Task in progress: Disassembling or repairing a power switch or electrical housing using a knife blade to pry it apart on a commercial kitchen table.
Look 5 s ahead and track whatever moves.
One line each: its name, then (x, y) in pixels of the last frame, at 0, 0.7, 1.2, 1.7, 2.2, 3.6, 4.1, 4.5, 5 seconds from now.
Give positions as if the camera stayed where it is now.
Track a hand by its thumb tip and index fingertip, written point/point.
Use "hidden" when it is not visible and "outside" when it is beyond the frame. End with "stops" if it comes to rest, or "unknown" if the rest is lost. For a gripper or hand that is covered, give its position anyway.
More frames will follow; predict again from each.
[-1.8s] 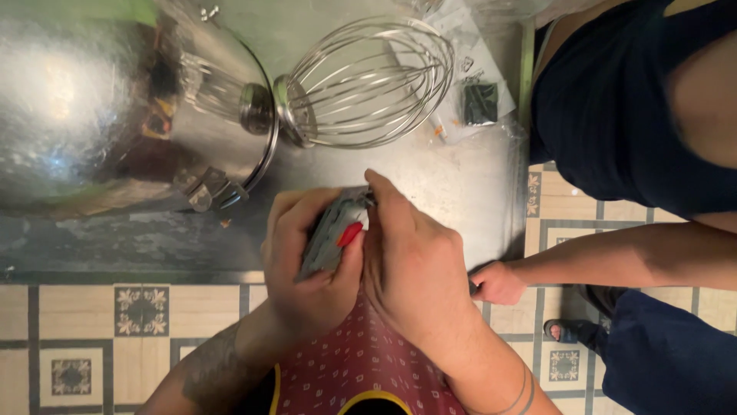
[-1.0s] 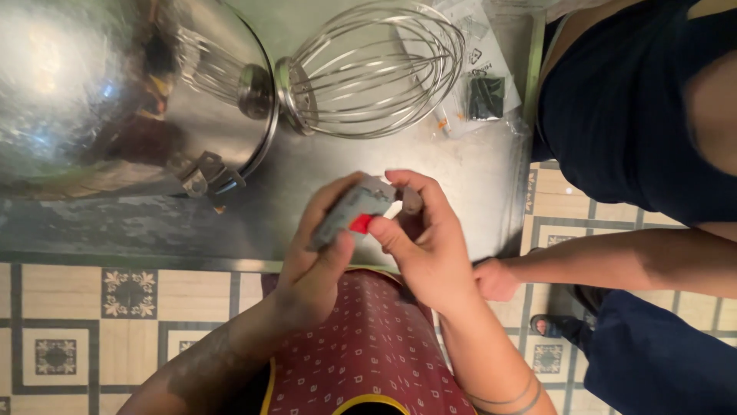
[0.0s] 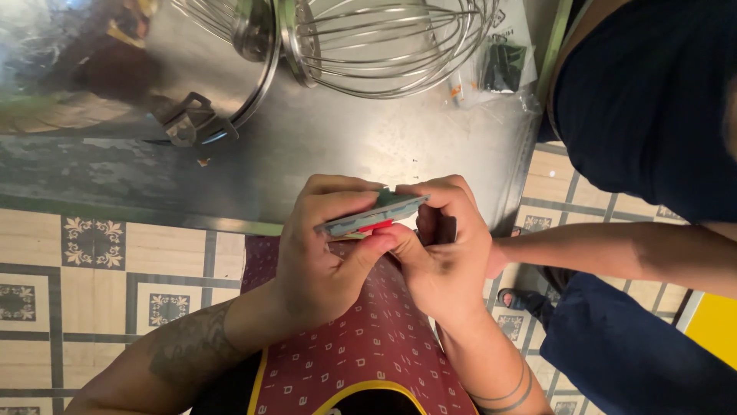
grey switch module with red rocker: (374, 213) (373, 225) (400, 206) (397, 215) (388, 217) (385, 191) (396, 205) (408, 206) (424, 203)
left hand: (390, 234)/(363, 194) (388, 244)/(361, 194) (374, 230)/(372, 172) (376, 235)/(379, 170) (385, 264)/(386, 191) (382, 228)/(373, 179) (376, 227)/(372, 177) (382, 221)/(380, 173) (404, 221)/(393, 176)
right hand: (382, 226)/(405, 195) (382, 228)/(402, 208) (411, 228)/(431, 204) (457, 237)/(451, 202) (396, 233)/(420, 196) (383, 215)/(415, 170) (394, 227)/(425, 192) (397, 231)/(436, 191) (416, 214)/(457, 184)

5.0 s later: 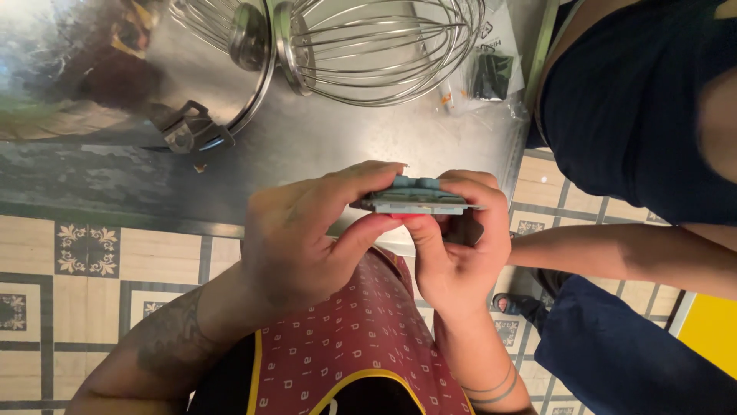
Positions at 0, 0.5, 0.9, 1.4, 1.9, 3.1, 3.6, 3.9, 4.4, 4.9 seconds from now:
grey switch module with red rocker: (415, 199) (408, 206) (412, 212) (415, 296) (415, 279) (345, 132) (325, 117) (344, 152) (371, 194) (387, 212)
small black-handled knife: hidden (458, 239) (458, 241) (464, 211) (430, 207) (434, 215) (436, 226) (419, 238) (397, 245) (405, 248)
left hand: (395, 216)/(385, 171) (388, 219)/(380, 175) (380, 222)/(370, 192) (378, 288)/(375, 274) (370, 264)/(363, 252) (336, 141)/(332, 137) (316, 133)/(316, 125) (326, 148)/(319, 139) (360, 206)/(361, 162) (365, 226)/(386, 177)
right hand: (408, 210)/(447, 182) (398, 216)/(440, 199) (392, 225)/(440, 189) (399, 293)/(460, 274) (427, 278)/(460, 258) (453, 166)/(464, 156) (456, 183)/(460, 176) (430, 179)/(430, 168) (392, 221)/(401, 204) (390, 224)/(419, 186)

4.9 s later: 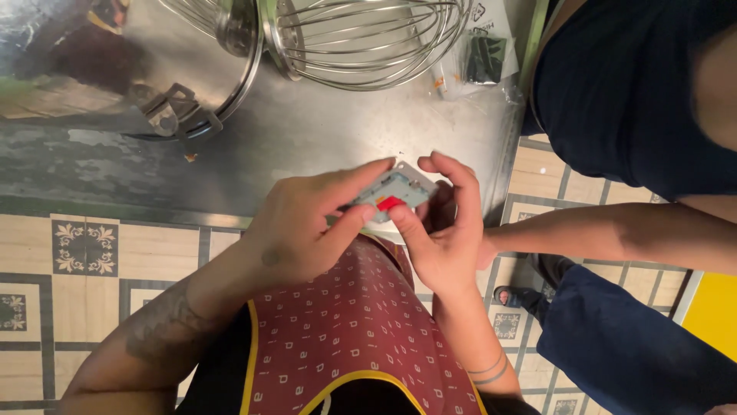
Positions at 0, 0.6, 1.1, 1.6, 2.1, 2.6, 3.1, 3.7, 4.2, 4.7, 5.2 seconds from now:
grey switch module with red rocker: (389, 196) (384, 224) (385, 207) (390, 210) (387, 206) (384, 203) (383, 198) (387, 202) (389, 206) (389, 196) (394, 194)
small black-handled knife: (408, 235) (417, 238) (420, 226) (419, 225) (420, 228) (414, 223) (411, 218) (417, 223) (420, 223) (416, 219) (422, 214)
left hand: (366, 210)/(387, 159) (399, 267)/(402, 193) (395, 241)/(400, 175) (396, 241)/(403, 170) (394, 227)/(399, 177) (390, 225)/(393, 174) (390, 228)/(389, 172) (389, 221)/(398, 172) (398, 222)/(397, 180) (392, 221)/(392, 168) (400, 213)/(400, 171)
right hand: (392, 209)/(421, 170) (384, 231)/(397, 200) (384, 220)/(393, 194) (386, 224)/(391, 190) (386, 217)/(391, 198) (380, 219)/(391, 186) (378, 218)/(392, 175) (380, 219)/(393, 174) (389, 214)/(396, 182) (385, 210)/(403, 173) (393, 210)/(404, 174)

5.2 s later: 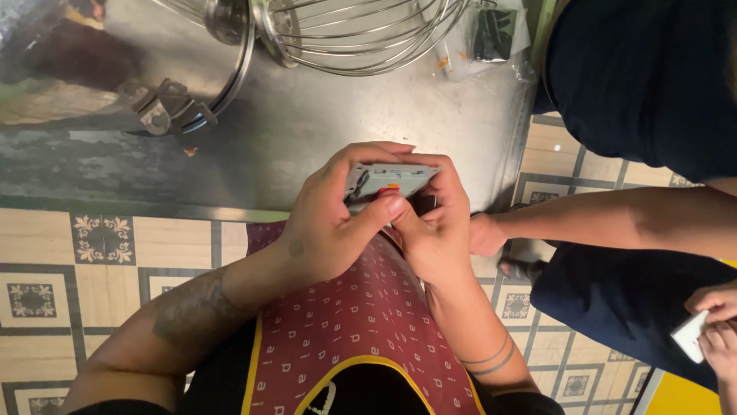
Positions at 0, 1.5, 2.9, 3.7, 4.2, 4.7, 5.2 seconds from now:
grey switch module with red rocker: (388, 183) (295, 176) (362, 185) (362, 168) (372, 179) (360, 176) (369, 175)
small black-handled knife: (424, 203) (339, 172) (268, 151) stops
left hand: (394, 202)/(393, 159) (278, 154)/(291, 149) (309, 140)/(368, 148) (315, 131)/(383, 150) (329, 144)/(392, 153) (312, 140)/(381, 149) (319, 153)/(372, 152)
right hand: (388, 200)/(400, 163) (360, 132)/(354, 127) (407, 193)/(401, 192) (395, 194)/(399, 178) (397, 184)/(411, 179) (399, 191)/(420, 164) (392, 182)/(412, 162)

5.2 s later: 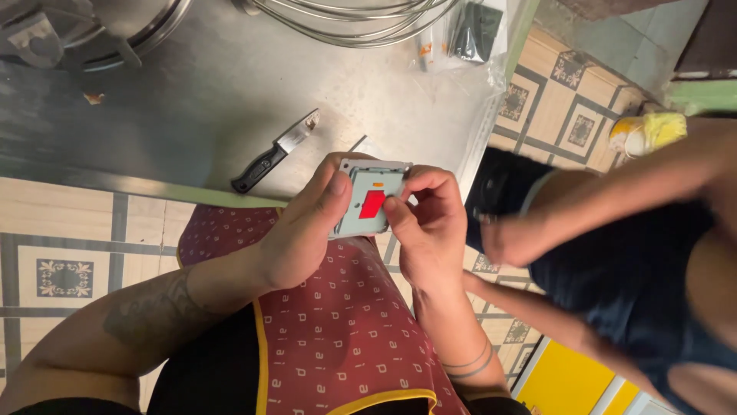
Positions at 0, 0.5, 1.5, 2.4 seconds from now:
grey switch module with red rocker: (371, 199) (289, 167) (298, 163) (345, 160)
white square switch cover plate: (365, 148) (365, 148) (446, 158) (383, 129)
left hand: (337, 175)/(377, 176) (234, 128)/(294, 130) (239, 121)/(299, 123) (294, 128)/(375, 134)
right hand: (386, 206)/(411, 190) (431, 149)/(432, 149) (394, 162)/(399, 154) (343, 175)/(344, 164)

